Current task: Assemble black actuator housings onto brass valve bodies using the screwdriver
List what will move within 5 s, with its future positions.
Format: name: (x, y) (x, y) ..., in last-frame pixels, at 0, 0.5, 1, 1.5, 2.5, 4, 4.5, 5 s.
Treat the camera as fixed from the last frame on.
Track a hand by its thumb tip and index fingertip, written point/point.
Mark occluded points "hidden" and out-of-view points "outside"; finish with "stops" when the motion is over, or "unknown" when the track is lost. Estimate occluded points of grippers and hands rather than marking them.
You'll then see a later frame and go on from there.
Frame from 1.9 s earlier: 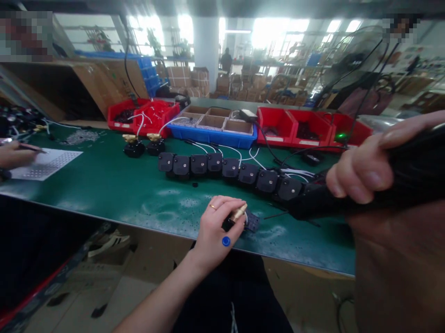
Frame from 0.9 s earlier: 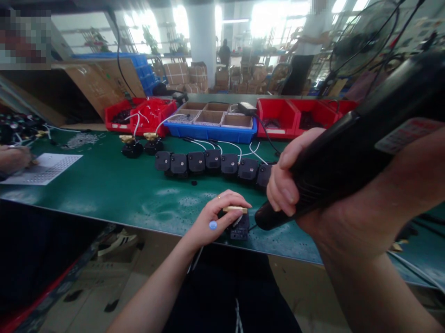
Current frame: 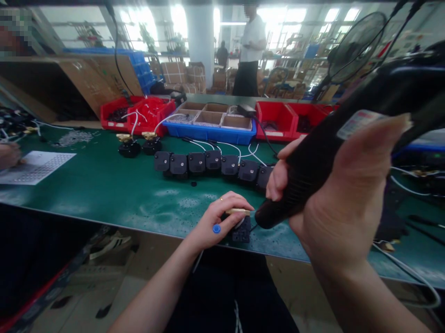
black electric screwdriver: (344, 148) (351, 170) (355, 185) (270, 204) stops
black actuator with brass valve and white cable: (239, 226) (241, 226) (237, 224) (235, 217) (209, 202) (207, 198) (202, 198) (196, 201)
black housing cover with white label: hidden hidden hidden hidden (220, 201) (229, 200) (225, 205) (221, 199)
left hand: (247, 214)/(253, 214) (246, 213)/(252, 213) (254, 229)/(253, 204) (241, 235)/(237, 209) (213, 216)/(215, 185) (212, 214)/(214, 188) (206, 216)/(206, 183) (195, 221)/(197, 187)

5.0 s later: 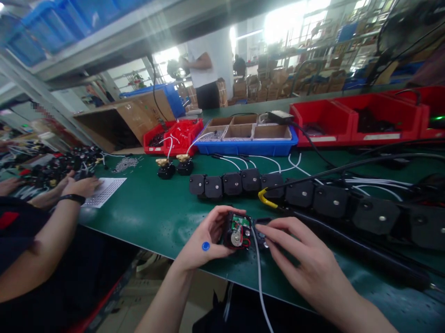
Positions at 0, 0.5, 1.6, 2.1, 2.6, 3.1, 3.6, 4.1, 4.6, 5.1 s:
black actuator with brass valve and white cable: (238, 231) (238, 226) (238, 221) (241, 226) (242, 227) (247, 232) (244, 231) (241, 232) (245, 232) (246, 232)
black housing cover with white label: (263, 235) (263, 235) (263, 235) (263, 235) (263, 235) (263, 235) (263, 235) (273, 234) (276, 236) (263, 231)
left hand: (239, 257)/(238, 214) (239, 250)/(238, 208) (237, 244)/(238, 204) (243, 249)/(240, 208) (246, 250)/(243, 210) (247, 252)/(247, 213) (246, 250)/(241, 212) (243, 252)/(238, 213) (245, 251)/(244, 214) (243, 252)/(249, 213)
right hand: (274, 239)/(259, 229) (269, 226)/(254, 221) (270, 239)/(249, 233) (264, 243)/(252, 248) (267, 256)/(250, 247) (274, 269)/(257, 251) (275, 262)/(259, 252) (279, 245)/(268, 215) (281, 241)/(275, 219) (278, 243)/(268, 216)

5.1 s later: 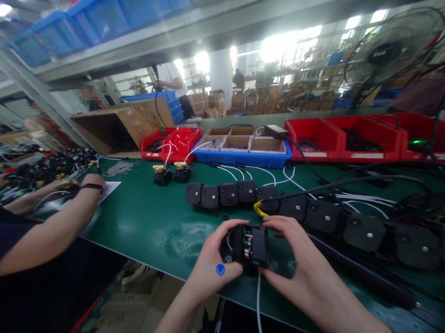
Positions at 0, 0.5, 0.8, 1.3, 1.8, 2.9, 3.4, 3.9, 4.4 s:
black actuator with brass valve and white cable: (241, 244) (240, 243) (237, 243) (232, 242) (234, 242) (238, 249) (307, 291) (293, 276) hidden
black housing cover with white label: (259, 246) (257, 244) (251, 246) (238, 244) (239, 245) (256, 252) hidden hidden hidden
left hand: (238, 265)/(245, 225) (235, 265)/(241, 223) (238, 265)/(240, 222) (236, 266)/(229, 221) (242, 259)/(233, 218) (253, 284)/(249, 230) (296, 298)/(295, 269) (316, 311)/(313, 281) outside/(358, 297)
right hand: (272, 257)/(264, 229) (263, 256)/(254, 225) (255, 258)/(244, 228) (242, 253)/(234, 223) (252, 252)/(243, 225) (266, 263)/(254, 262) (325, 264)/(311, 272) (357, 272)/(354, 279) (349, 283)/(336, 280)

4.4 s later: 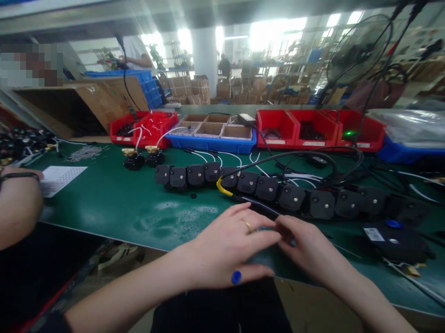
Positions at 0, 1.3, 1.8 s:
left hand: (262, 263)/(272, 238) (183, 225)/(183, 231) (189, 223)/(193, 225)
right hand: (280, 237)/(273, 236) (274, 232)/(262, 226) (283, 238)/(277, 240)

